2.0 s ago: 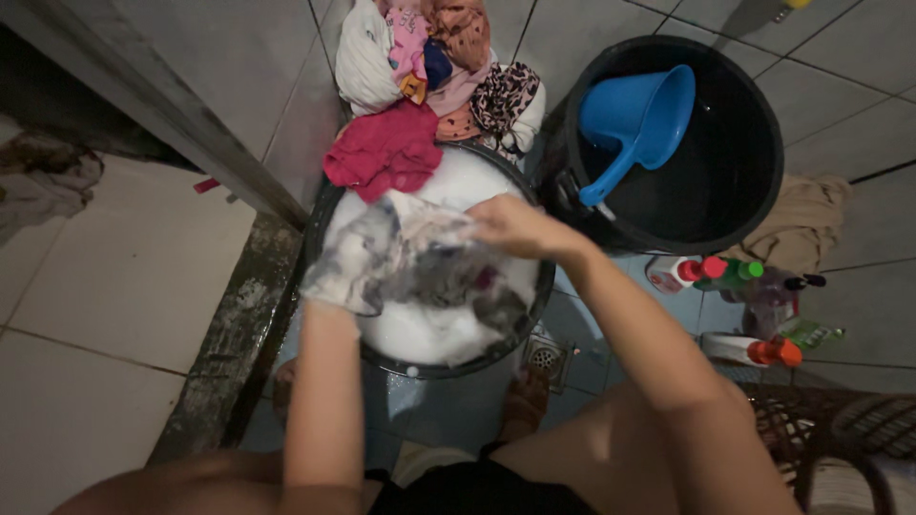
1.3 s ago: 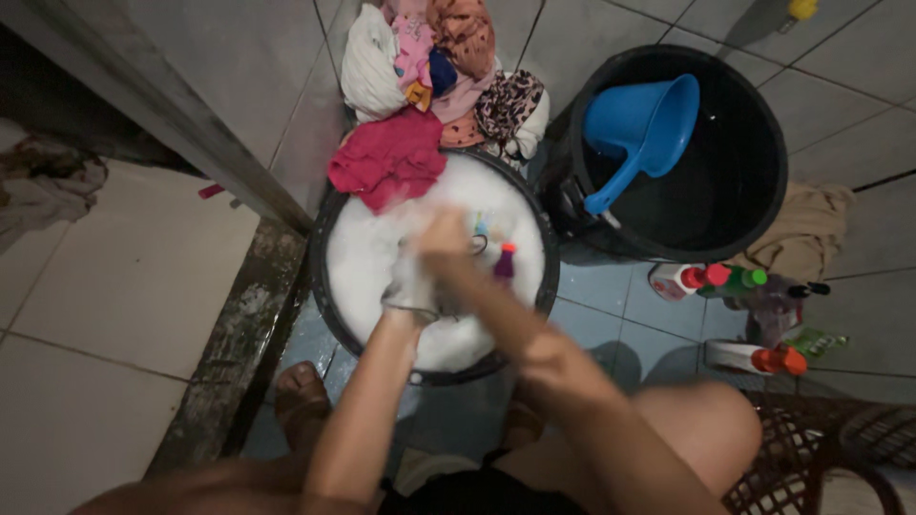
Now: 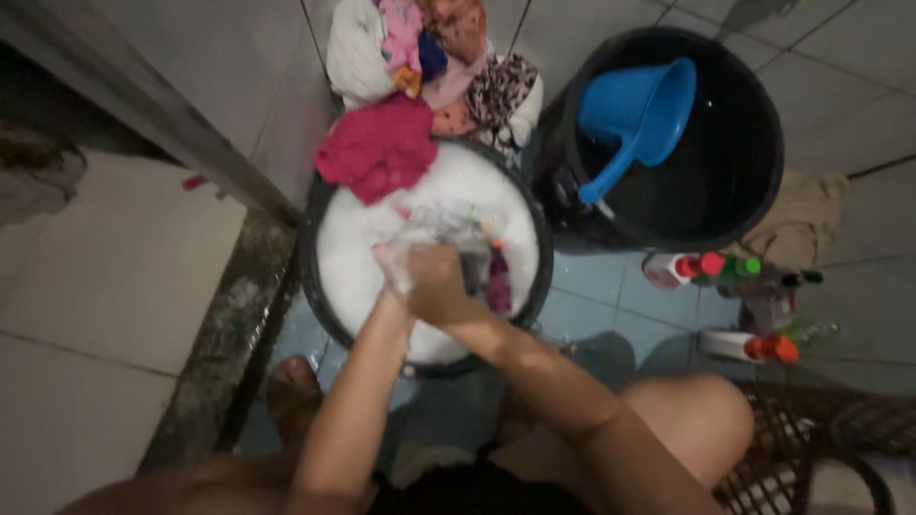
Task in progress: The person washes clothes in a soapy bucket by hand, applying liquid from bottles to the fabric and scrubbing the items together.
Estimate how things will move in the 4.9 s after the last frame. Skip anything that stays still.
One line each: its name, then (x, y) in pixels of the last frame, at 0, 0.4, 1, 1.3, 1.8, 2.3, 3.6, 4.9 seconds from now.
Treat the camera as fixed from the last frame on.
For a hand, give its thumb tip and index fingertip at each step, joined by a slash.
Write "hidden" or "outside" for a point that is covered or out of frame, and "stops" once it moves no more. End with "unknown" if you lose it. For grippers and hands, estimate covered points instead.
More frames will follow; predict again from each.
white and blue tie-dye garment: (441, 246) (396, 233) (393, 239) (466, 254) (481, 265) (466, 255) (445, 232) (470, 235)
left hand: (412, 218)/(447, 215) (351, 235)/(363, 191) (335, 198)/(377, 177) (454, 226)/(468, 216) (495, 272)/(507, 258) (422, 246)/(450, 240) (360, 173)/(402, 177) (415, 217)/(447, 221)
right hand: (414, 216)/(412, 206) (480, 187)/(474, 197) (487, 262)/(484, 256) (545, 240)/(501, 238) (503, 171)/(505, 176) (599, 167)/(570, 179) (496, 153)/(501, 137) (502, 154)/(492, 179)

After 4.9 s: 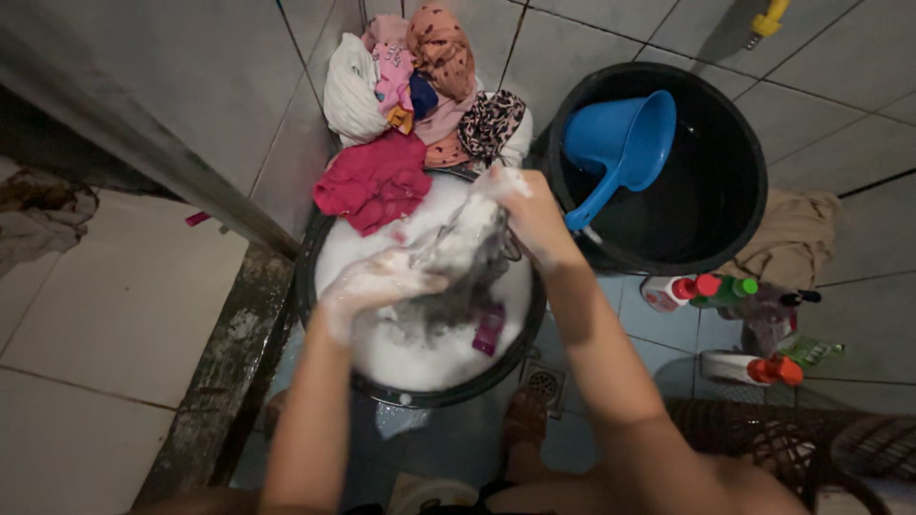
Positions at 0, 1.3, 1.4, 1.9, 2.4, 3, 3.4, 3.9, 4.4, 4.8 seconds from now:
white and blue tie-dye garment: (461, 255) (464, 278) (450, 271) (409, 229) (445, 257) (457, 253) (484, 228) (460, 243) (436, 254) (424, 258)
left hand: (407, 237)/(438, 240) (448, 228)/(472, 236) (424, 217)/(450, 222) (415, 228)/(422, 207) (398, 230)/(409, 222) (404, 223)/(427, 223) (418, 234)/(431, 251) (397, 225)/(423, 217) (407, 244)/(436, 229) (371, 217)/(384, 217)
right hand: (489, 176)/(481, 199) (479, 185)/(484, 205) (484, 180)/(480, 192) (429, 287)/(429, 216) (454, 229)/(427, 222) (510, 165)/(498, 177) (564, 138)/(502, 132) (544, 160)/(562, 170) (470, 276)/(463, 223) (473, 241)/(460, 233)

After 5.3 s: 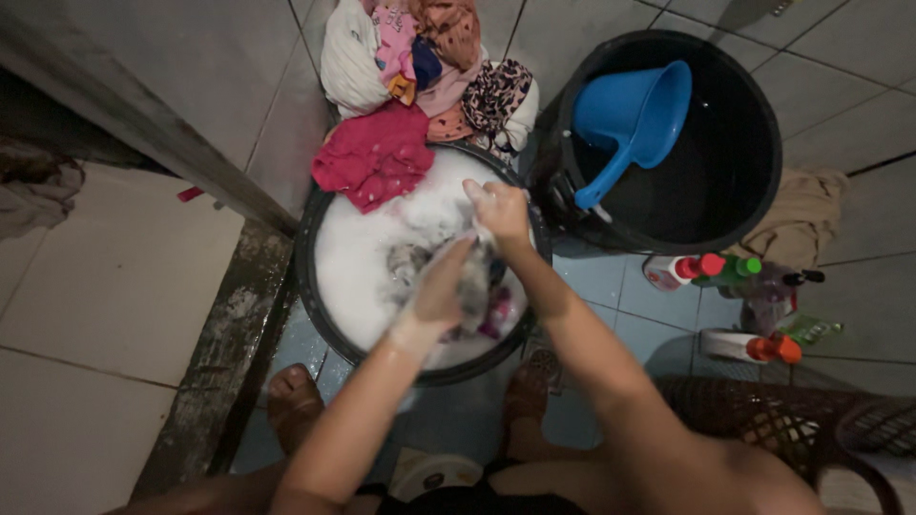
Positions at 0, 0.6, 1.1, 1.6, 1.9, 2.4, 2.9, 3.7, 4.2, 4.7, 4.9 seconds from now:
white and blue tie-dye garment: (469, 275) (442, 249) (406, 246) (413, 217) (406, 215) (398, 225) (396, 211) (435, 246) (467, 259) (459, 244) (423, 246)
left hand: (461, 249)/(477, 239) (398, 225)/(435, 215) (390, 224)/(419, 211) (354, 198)/(386, 188) (341, 197)/(375, 178) (385, 224)/(400, 196) (339, 205)/(354, 176) (428, 225)/(443, 209) (429, 224)/(464, 223) (409, 245)/(432, 226) (349, 198)/(378, 184)
right hand: (468, 184)/(480, 204) (465, 215)/(468, 224) (430, 260)/(425, 250) (508, 175)/(506, 184) (497, 175)/(476, 175) (431, 223)/(418, 210) (488, 215)/(469, 190) (420, 274)/(414, 245) (496, 163)/(513, 176) (498, 183)/(517, 149) (493, 258)/(491, 242)

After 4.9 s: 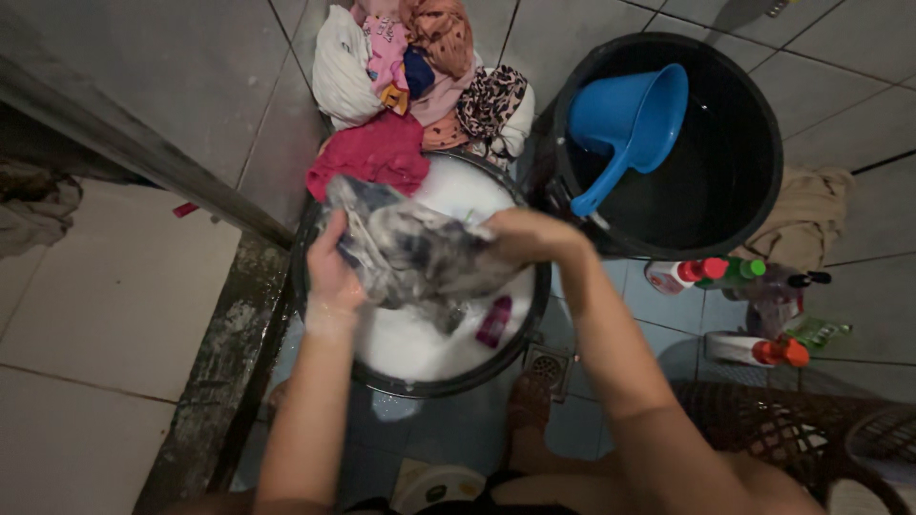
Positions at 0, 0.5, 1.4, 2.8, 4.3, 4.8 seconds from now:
white and blue tie-dye garment: (415, 255) (409, 267) (445, 236) (417, 228) (397, 263) (383, 269)
purple bottle with orange cap: (494, 322) (494, 322) (494, 322) (494, 322) (484, 334) (479, 211)
left hand: (338, 209)/(367, 193) (433, 246)/(455, 243) (376, 200)/(402, 200) (366, 205)/(412, 191) (396, 234)/(402, 213) (398, 226)/(401, 202)
right hand: (488, 265)/(485, 248) (394, 269)/(393, 261) (508, 249)/(482, 215) (467, 232)/(462, 200) (464, 327)/(476, 327) (496, 245)/(494, 203)

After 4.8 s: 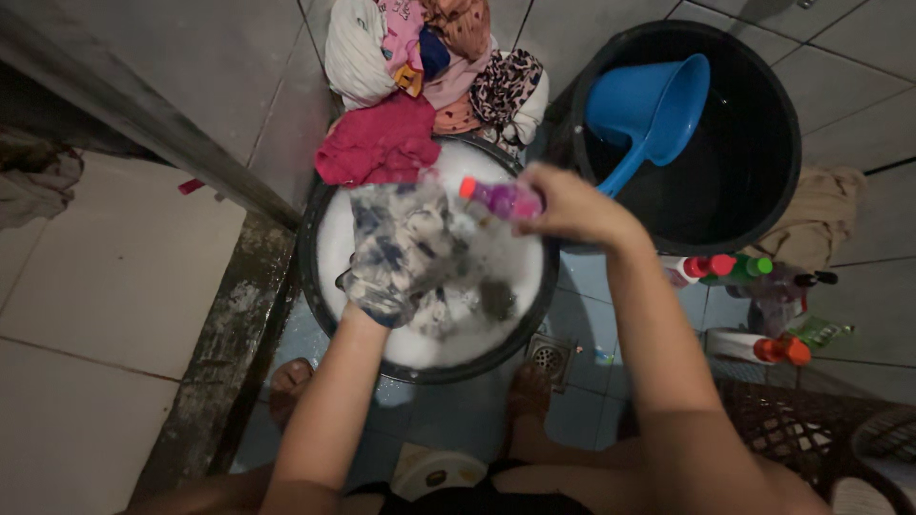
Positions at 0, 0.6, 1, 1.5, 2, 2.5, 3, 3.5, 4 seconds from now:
white and blue tie-dye garment: (401, 253) (423, 260) (422, 259) (424, 254) (413, 248) (420, 229) (424, 216) (427, 205) (449, 210)
purple bottle with orange cap: (504, 199) (501, 180) (498, 195) (494, 209) (497, 210) (557, 155) (607, 109) (631, 98) (619, 104)
left hand: (419, 210)/(422, 186) (441, 229)/(441, 202) (446, 230)/(446, 204) (448, 233)/(447, 206) (449, 243)/(454, 206) (390, 222)/(401, 188) (372, 211)/(366, 184) (372, 221)/(360, 195) (387, 205)/(437, 191)
right hand: (516, 235)/(516, 193) (528, 184)/(522, 154) (531, 191)/(522, 169) (520, 202)/(510, 181) (515, 238)/(481, 190) (566, 193)/(548, 138) (618, 133)/(606, 89) (643, 115)/(632, 88) (609, 127)/(629, 100)

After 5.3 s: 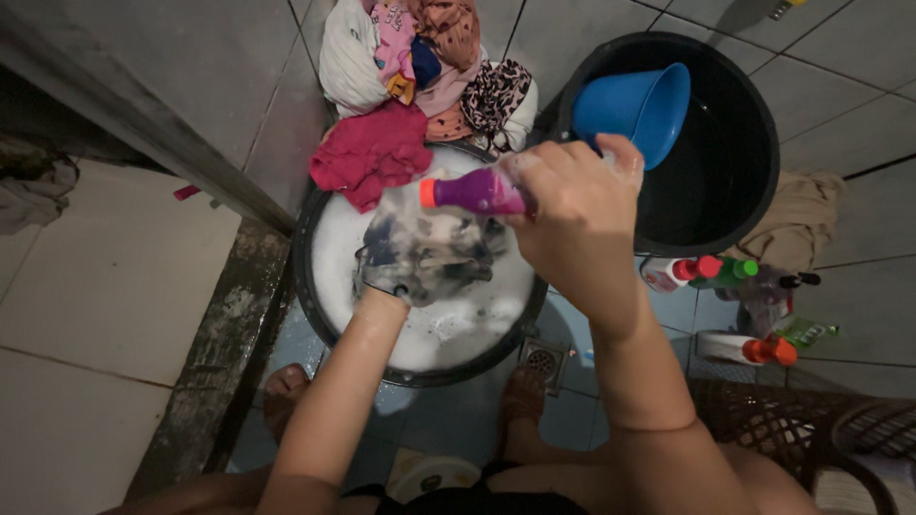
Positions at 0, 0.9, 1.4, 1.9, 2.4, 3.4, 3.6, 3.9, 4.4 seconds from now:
white and blue tie-dye garment: (426, 250) (426, 245) (424, 262) (427, 276) (406, 264) (427, 227) (426, 232) (417, 221) (407, 247)
purple bottle with orange cap: (484, 192) (500, 172) (514, 243) (498, 246) (485, 261) (556, 213) (545, 199) (558, 209) (481, 233)
left hand: (456, 231)/(455, 190) (443, 237)/(445, 208) (455, 233)/(459, 201) (448, 248)/(451, 220) (415, 249)/(418, 226) (427, 204)/(433, 183) (429, 206)/(434, 186) (436, 212)/(441, 190) (418, 229)/(422, 213)
right hand: (502, 205)/(503, 172) (518, 200)/(520, 150) (523, 283)/(531, 227) (518, 278)/(517, 225) (504, 273)/(497, 238) (573, 233)/(530, 195) (548, 239)/(539, 188) (552, 251)/(573, 186) (504, 254)/(505, 198)

